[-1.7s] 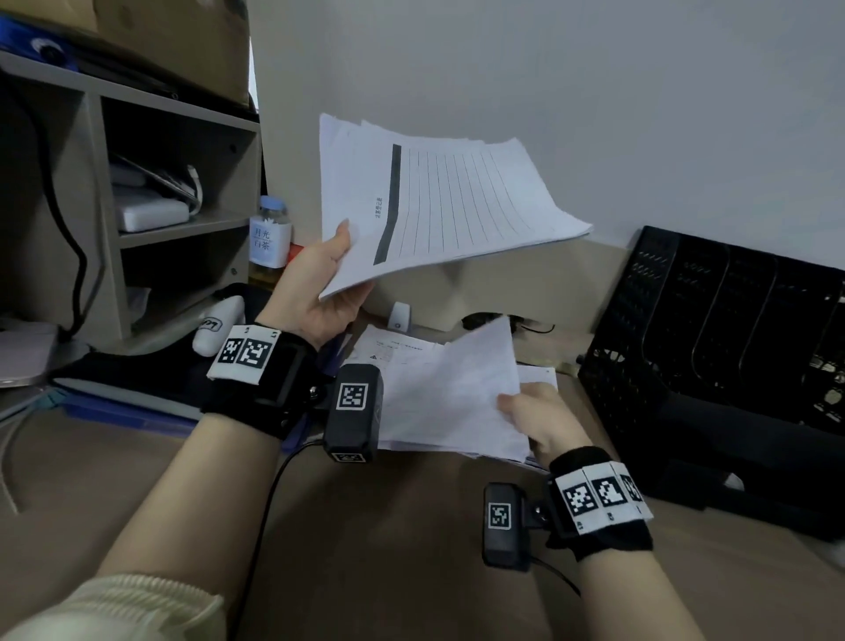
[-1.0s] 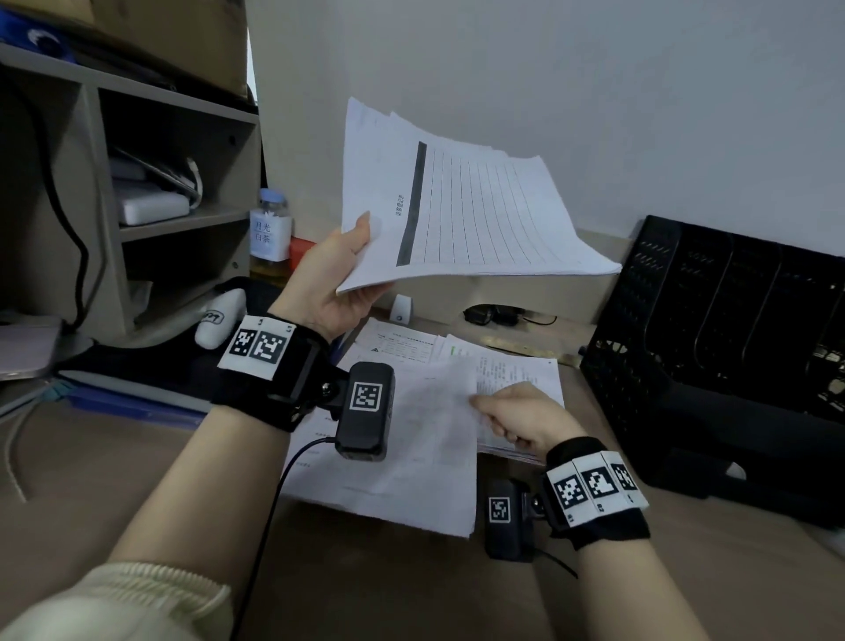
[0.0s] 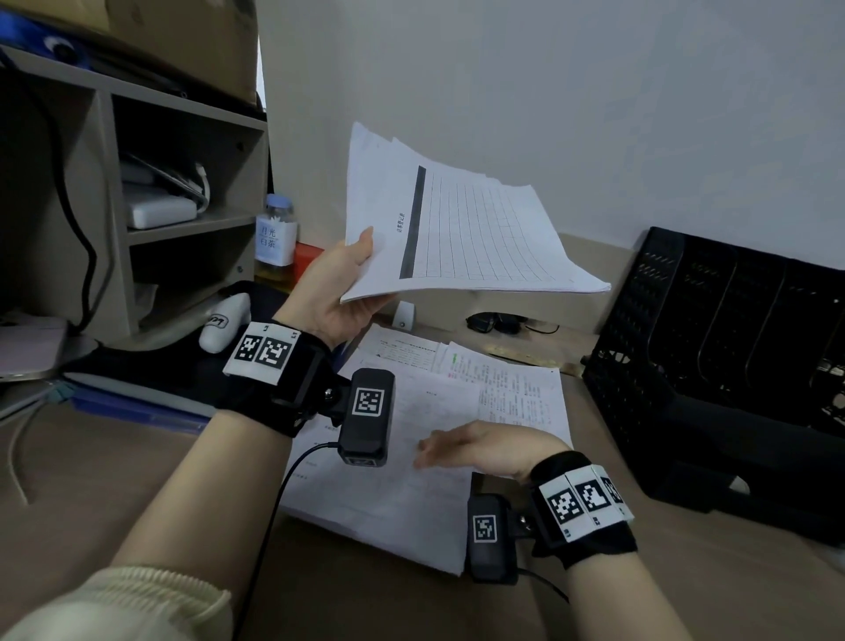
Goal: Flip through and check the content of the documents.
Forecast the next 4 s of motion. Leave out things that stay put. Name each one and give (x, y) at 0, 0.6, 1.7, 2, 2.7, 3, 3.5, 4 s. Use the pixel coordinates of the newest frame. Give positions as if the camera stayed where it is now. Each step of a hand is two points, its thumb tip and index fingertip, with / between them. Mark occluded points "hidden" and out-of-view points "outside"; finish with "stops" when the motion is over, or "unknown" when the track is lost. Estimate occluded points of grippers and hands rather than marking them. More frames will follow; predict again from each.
table form with dark header bar: (462, 227) (455, 271) (477, 301) (489, 304) (503, 309) (501, 309) (509, 306) (497, 311)
left hand: (375, 228)/(395, 237) (386, 251)/(406, 258) (407, 264)/(423, 276) (405, 269)/(421, 277) (401, 269)/(417, 275) (409, 278)/(423, 278) (404, 282)/(412, 275) (396, 272)/(406, 267)
right hand: (415, 458)/(408, 455) (555, 339)/(526, 344) (553, 343)/(564, 365) (564, 350)/(573, 371) (566, 352)/(562, 364) (559, 348)/(546, 344) (568, 359)/(554, 366) (526, 360)/(534, 331)

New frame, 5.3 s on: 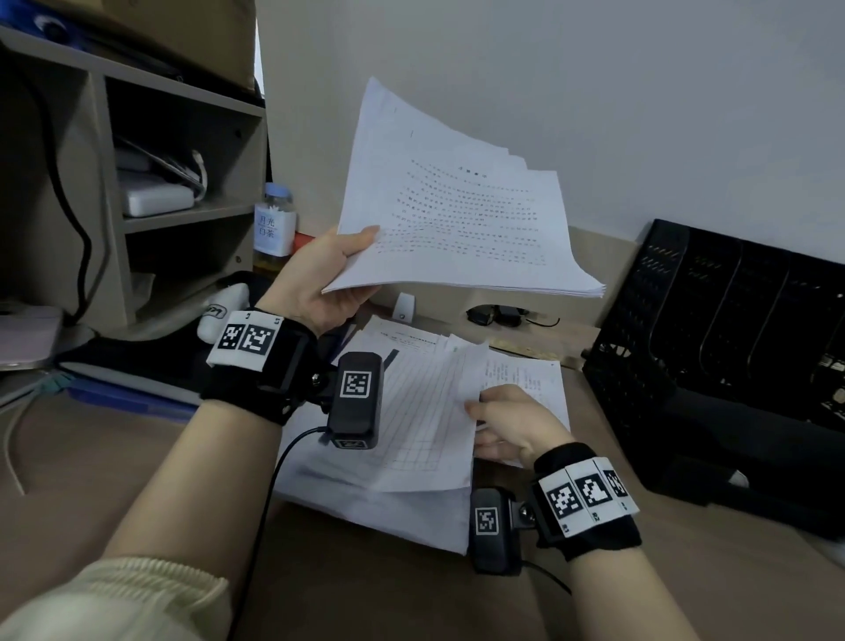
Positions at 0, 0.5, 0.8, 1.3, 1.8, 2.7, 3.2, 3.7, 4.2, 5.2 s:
table form with dark header bar: (412, 416) (398, 432) (398, 440) (355, 544) stops
document with paragraphs of text: (456, 211) (456, 211) (456, 228) (453, 289) (479, 308) (519, 332) (499, 426) (484, 458) (477, 465) (477, 465)
document with title cover page: hidden hidden hidden hidden hidden (425, 237) (363, 199) (431, 224) (499, 297) (541, 360)
left hand: (380, 229)/(390, 224) (379, 229)/(388, 225) (383, 239)/(395, 234) (395, 280)/(409, 275) (411, 287)/(418, 287) (391, 266)/(399, 271) (320, 208)/(332, 203) (378, 227)/(387, 218) (435, 288)/(451, 284) (436, 279)/(454, 288)
right hand: (468, 414)/(462, 408) (465, 433)/(467, 418) (455, 422)/(462, 429) (562, 335)/(518, 353) (544, 356)/(533, 342) (581, 381)/(565, 388) (575, 446)/(561, 451) (557, 451)/(569, 470) (624, 402)/(583, 436) (585, 439)/(579, 452)

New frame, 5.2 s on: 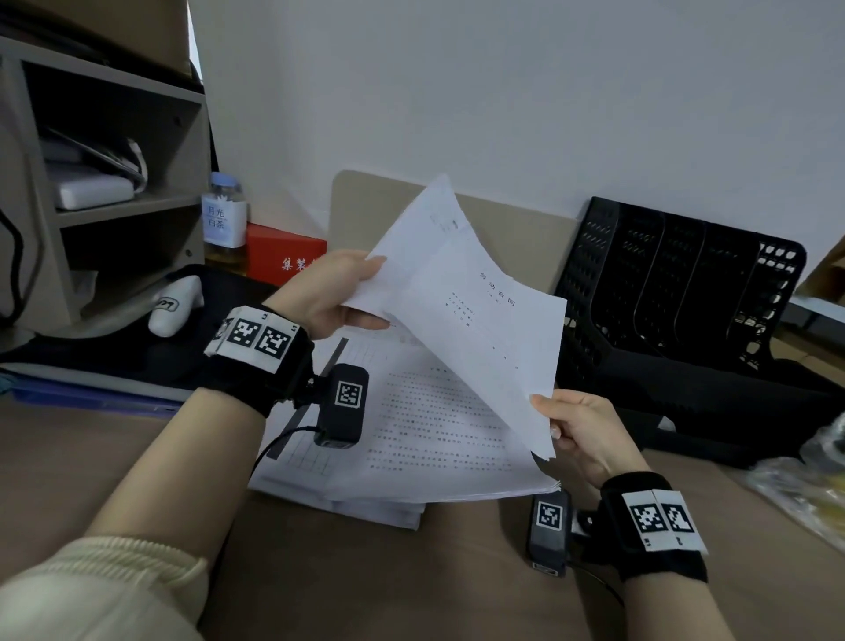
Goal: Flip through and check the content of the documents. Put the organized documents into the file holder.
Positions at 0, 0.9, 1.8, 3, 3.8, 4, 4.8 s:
document with paragraphs of text: (429, 436) (429, 436) (426, 502) hidden hidden hidden hidden
document with title cover page: (486, 330) (412, 438) (420, 483) hidden hidden hidden hidden
sheet with short text and signature lines: (422, 231) (417, 338) (437, 400) (452, 446) (450, 450) (451, 444) (427, 445)
left hand: (384, 260)/(402, 268) (376, 298)/(385, 307) (364, 380)/(340, 388) (391, 419)/(355, 440) (390, 406)/(360, 427) (385, 395)/(356, 419) (344, 300)/(328, 312)
right hand: (530, 400)/(526, 412) (511, 426)/(528, 455) (528, 410)/(529, 421) (531, 462)/(548, 485) (530, 456)/(534, 451) (532, 448)/(536, 443) (423, 327)/(422, 331)

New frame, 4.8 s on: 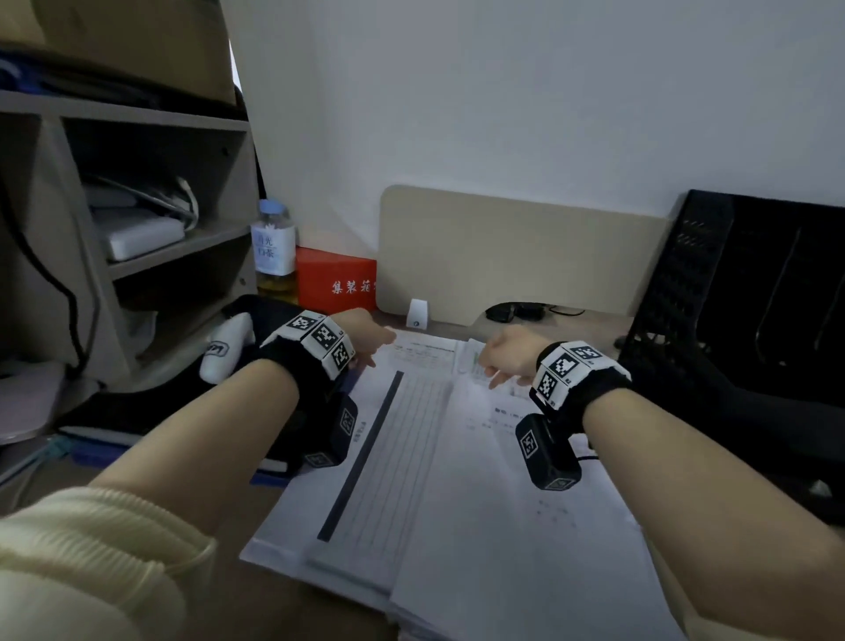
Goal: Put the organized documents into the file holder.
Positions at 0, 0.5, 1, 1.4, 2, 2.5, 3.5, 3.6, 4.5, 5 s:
stack of exam papers with pictures: (420, 357) (418, 354) (428, 354) (435, 352) (447, 356) (429, 316) (479, 259) (482, 286) (528, 334) (526, 331)
left hand: (397, 333)/(381, 346) (392, 340)/(378, 340) (398, 340)/(380, 343) (413, 339)/(381, 343) (421, 358)/(424, 361) (409, 293)/(408, 306) (440, 198)/(438, 215) (453, 223)/(459, 221) (504, 295)/(505, 292) (503, 333)/(489, 323)
right hand: (487, 361)/(486, 366) (438, 365)/(433, 363) (466, 371)/(463, 375) (467, 373)/(473, 379) (465, 375)/(463, 383) (463, 381)/(462, 389) (521, 299)/(577, 275) (535, 301)/(563, 287) (570, 351)/(567, 364) (554, 406)/(553, 401)

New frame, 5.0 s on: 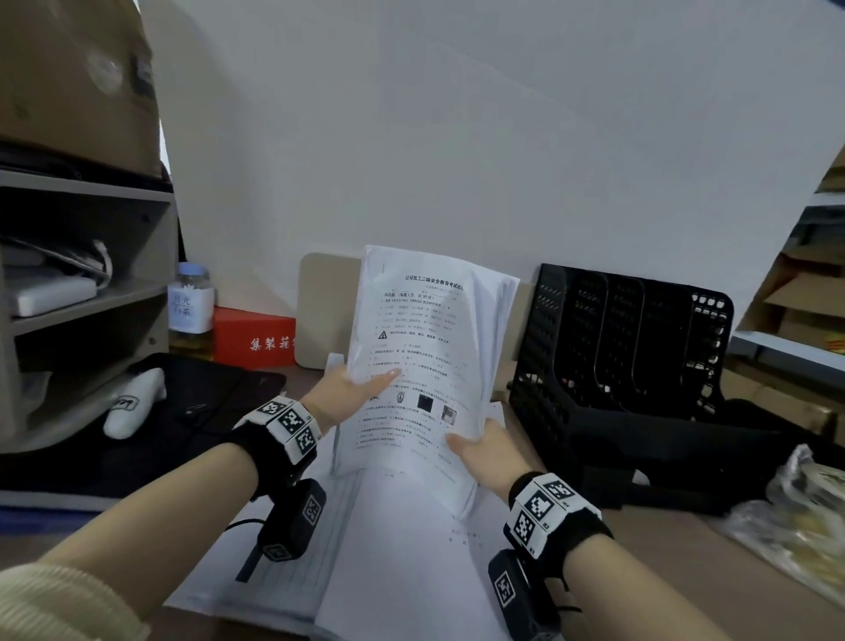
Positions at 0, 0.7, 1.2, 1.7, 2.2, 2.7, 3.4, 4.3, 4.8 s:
stack of exam papers with pictures: (422, 370) (478, 352) (649, 304) (643, 277) (643, 280) (584, 267) (571, 329) (560, 352) (560, 352)
stack of highlighted notes: (465, 415) (465, 415) (465, 415) (465, 415) (465, 415) (465, 415) (465, 415) (465, 415) (443, 412)
left hand: (403, 371)/(394, 366) (456, 318)/(452, 342) (614, 337)/(591, 301) (637, 330)/(621, 329) (645, 335)/(636, 340) (590, 322)/(597, 329) (561, 327)/(580, 334) (391, 392)/(382, 401) (399, 413)/(374, 414)
right hand: (447, 431)/(448, 428) (517, 386)/(508, 383) (661, 345)/(653, 327) (655, 320)/(660, 299) (653, 330)/(656, 309) (589, 320)/(580, 306) (566, 334)/(571, 321) (492, 430)/(512, 426) (486, 433)/(494, 430)

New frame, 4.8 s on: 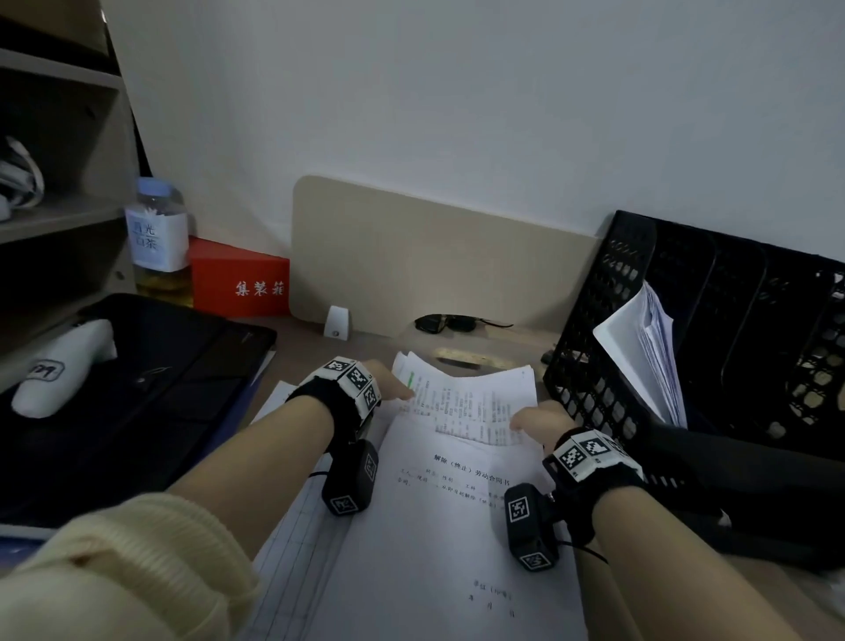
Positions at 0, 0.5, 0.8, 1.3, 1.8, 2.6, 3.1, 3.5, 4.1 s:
stack of highlighted notes: (465, 400) (462, 359) (474, 329) (512, 270) (471, 349) (503, 376) outside hidden outside
left hand: (409, 393)/(379, 388) (413, 360)/(369, 375) (431, 322)/(417, 325) (432, 209)/(423, 196) (411, 250)/(410, 229) (431, 307)/(420, 297) (657, 191)/(550, 107) outside outside
right hand: (516, 428)/(525, 421) (521, 374)/(516, 353) (544, 325)/(542, 311) (595, 249)/(602, 221) (550, 290)/(553, 257) (519, 376)/(521, 348) (757, 339)/(766, 312) outside outside

